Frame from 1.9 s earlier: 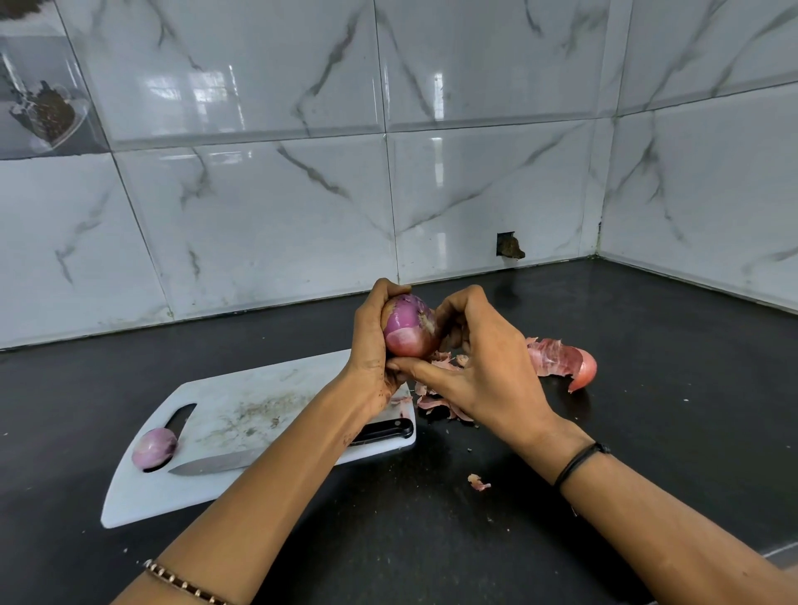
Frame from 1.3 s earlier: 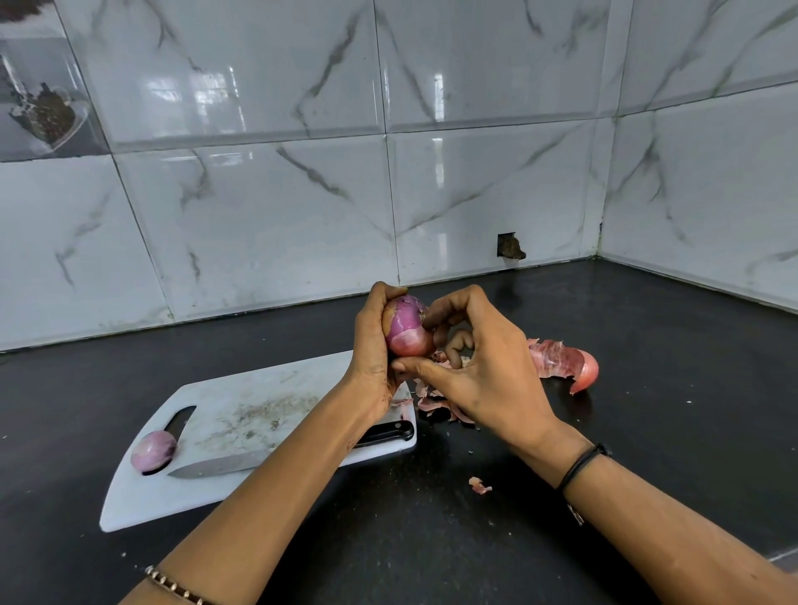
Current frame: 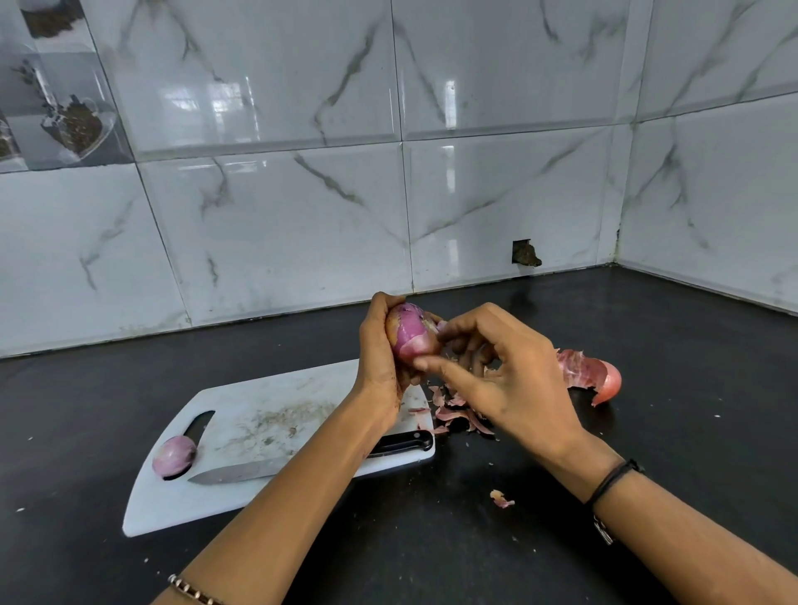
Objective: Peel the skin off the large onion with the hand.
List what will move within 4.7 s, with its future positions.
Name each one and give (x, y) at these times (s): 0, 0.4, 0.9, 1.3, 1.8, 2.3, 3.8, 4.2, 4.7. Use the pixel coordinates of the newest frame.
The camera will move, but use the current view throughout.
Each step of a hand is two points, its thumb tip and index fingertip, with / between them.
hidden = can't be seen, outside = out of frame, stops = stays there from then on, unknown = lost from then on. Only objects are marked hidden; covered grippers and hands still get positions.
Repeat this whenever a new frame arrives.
large red onion: (413, 333) (423, 337) (426, 339) (425, 336) (436, 334) (437, 336) (439, 345) stops
left hand: (404, 295)/(435, 320) (415, 298)/(443, 324) (413, 299)/(439, 319) (415, 297)/(445, 324) (434, 287)/(456, 341) (439, 289)/(447, 342) (440, 300)/(448, 342) (440, 301)/(440, 349) (441, 302)/(444, 349)
right hand: (420, 361)/(441, 336) (413, 380)/(450, 330) (412, 378)/(445, 331) (413, 370)/(449, 342) (423, 362)/(454, 321) (420, 368)/(458, 335) (421, 375)/(454, 328) (425, 376)/(448, 336) (422, 378)/(446, 332)

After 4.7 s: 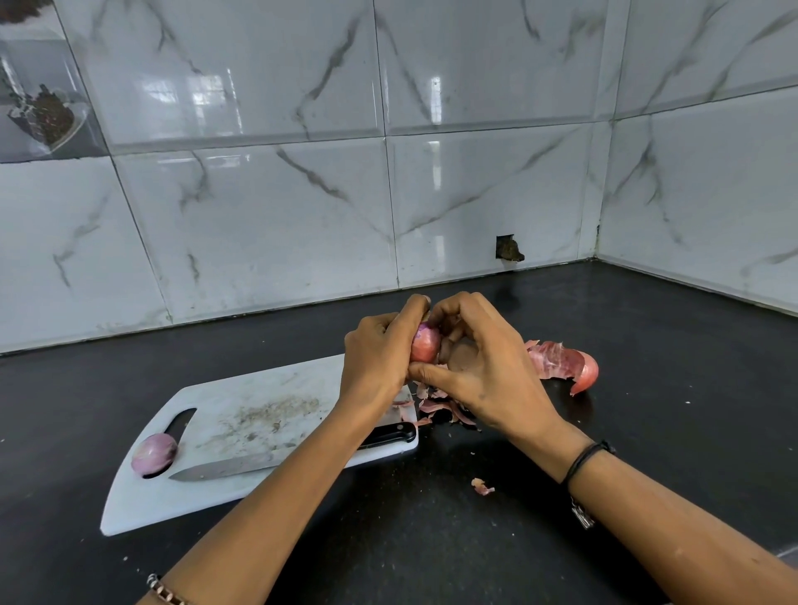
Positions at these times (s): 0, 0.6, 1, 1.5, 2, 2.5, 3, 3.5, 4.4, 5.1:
large red onion: (423, 341) (423, 337) (424, 338) (424, 337) (421, 333) (421, 335) (422, 335) (416, 329) (404, 337) (404, 346)
left hand: (423, 296)/(427, 343) (425, 293)/(433, 342) (425, 292)/(436, 342) (425, 291)/(438, 336) (423, 290)/(438, 330) (417, 291)/(437, 334) (418, 297)/(433, 337) (406, 292)/(428, 331) (397, 300)/(415, 329) (404, 301)/(415, 327)
right hand: (405, 371)/(429, 325) (407, 369)/(432, 341) (408, 369)/(432, 338) (407, 368)/(434, 331) (406, 367)/(436, 351) (403, 368)/(432, 327) (410, 368)/(437, 355) (410, 352)/(430, 323) (425, 364)/(431, 353) (423, 355)/(422, 341)

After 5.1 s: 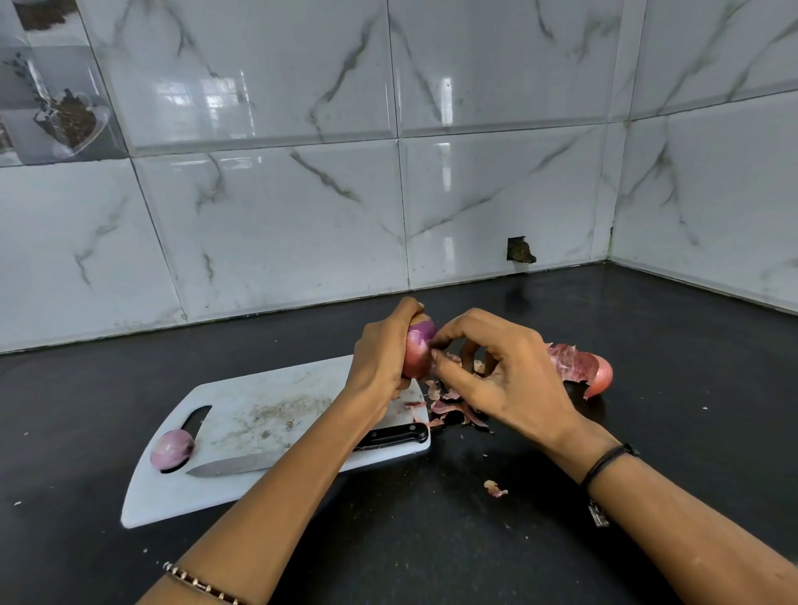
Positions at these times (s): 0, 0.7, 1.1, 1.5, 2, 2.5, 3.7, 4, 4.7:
large red onion: (416, 347) (420, 356) (412, 348) (410, 341) (414, 345) (418, 342) (427, 333) stops
left hand: (417, 302)/(427, 329) (423, 310)/(430, 348) (408, 316)/(425, 355) (410, 307)/(432, 354) (415, 309)/(437, 354) (418, 306)/(440, 356) (427, 295)/(442, 330) (428, 302)/(442, 337) (420, 295)/(444, 326)
right hand: (436, 356)/(435, 343) (436, 357)/(436, 347) (434, 371)/(446, 361) (446, 350)/(453, 344) (436, 342)/(435, 333) (454, 327)/(464, 349) (410, 373)/(443, 337) (411, 378)/(432, 331) (417, 367)/(440, 317)

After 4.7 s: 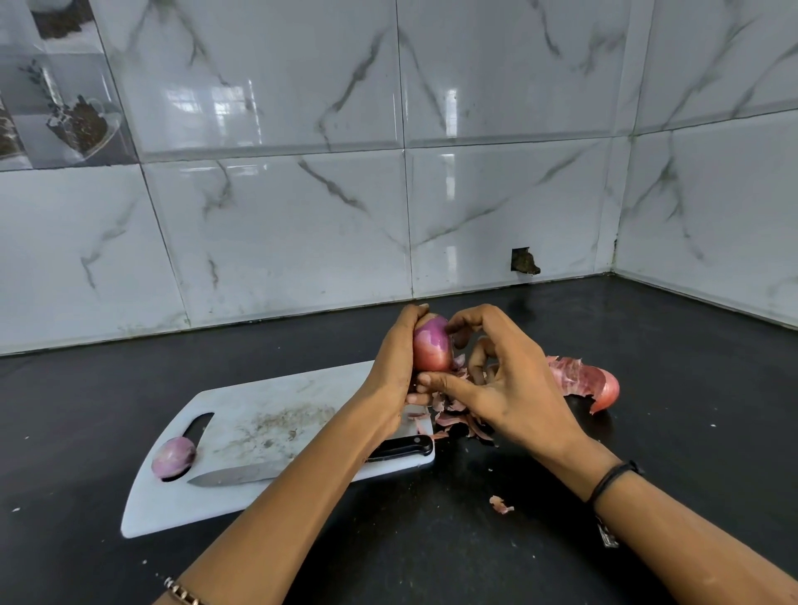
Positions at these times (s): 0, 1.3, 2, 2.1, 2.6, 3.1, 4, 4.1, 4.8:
large red onion: (431, 344) (443, 338) (435, 345) (433, 344) (417, 341) (409, 341) stops
left hand: (426, 305)/(450, 337) (432, 293)/(444, 319) (422, 299)/(433, 332) (418, 300)/(432, 335) (398, 307)/(425, 340) (405, 303)/(435, 349) (396, 309)/(432, 346) (396, 314)/(430, 350) (395, 302)/(413, 323)
right hand: (423, 378)/(447, 328) (443, 373)/(455, 362) (449, 349)/(449, 344) (448, 352)/(447, 350) (444, 381)/(452, 373) (431, 364)/(448, 355) (430, 361)/(435, 336) (426, 366)/(426, 332) (431, 361)/(435, 364)

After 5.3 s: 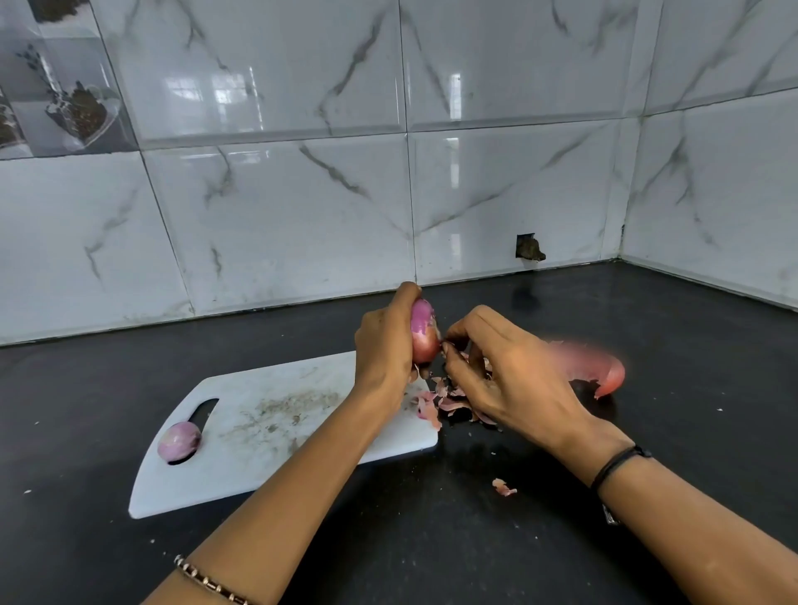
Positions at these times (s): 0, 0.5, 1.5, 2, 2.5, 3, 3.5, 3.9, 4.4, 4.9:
large red onion: (421, 331) (391, 314) (439, 324) (442, 315) (434, 327) (443, 349) stops
left hand: (418, 287)/(432, 319) (387, 276)/(424, 301) (433, 278)/(447, 298) (431, 281)/(453, 307) (438, 281)/(453, 327) (447, 307)/(450, 358) (445, 316)/(447, 362) stops
right hand: (446, 350)/(450, 345) (465, 329)/(453, 325) (470, 310)/(471, 317) (449, 327)/(473, 308) (429, 355)/(451, 318) (424, 380)/(446, 339) (424, 382)/(449, 342) (425, 380)/(450, 347) (424, 381)/(450, 343) (427, 380)/(458, 355)

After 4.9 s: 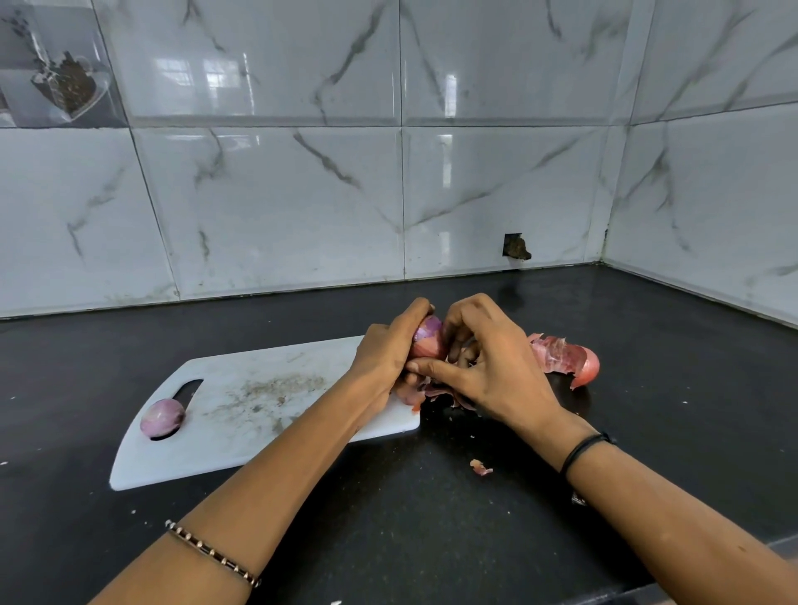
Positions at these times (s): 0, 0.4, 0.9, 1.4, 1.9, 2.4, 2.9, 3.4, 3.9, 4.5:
large red onion: (428, 339) (430, 341) (428, 337) (427, 336) (425, 328) (430, 335) (428, 332) (429, 330) stops
left hand: (433, 307)/(430, 352) (432, 309)/(429, 354) (426, 301)/(432, 348) (428, 302)/(432, 349) (419, 294)/(436, 325) (422, 302)/(432, 348) (414, 298)/(434, 343) (428, 291)/(443, 329) (409, 311)/(432, 333) (414, 332)/(424, 335)
right hand: (412, 365)/(442, 343) (412, 364)/(438, 335) (409, 363)/(432, 322) (411, 364)/(435, 343) (418, 353)/(441, 317) (416, 362)/(437, 325) (418, 359)/(443, 326) (422, 355)/(442, 313) (428, 344)/(452, 301) (426, 350)/(441, 294)

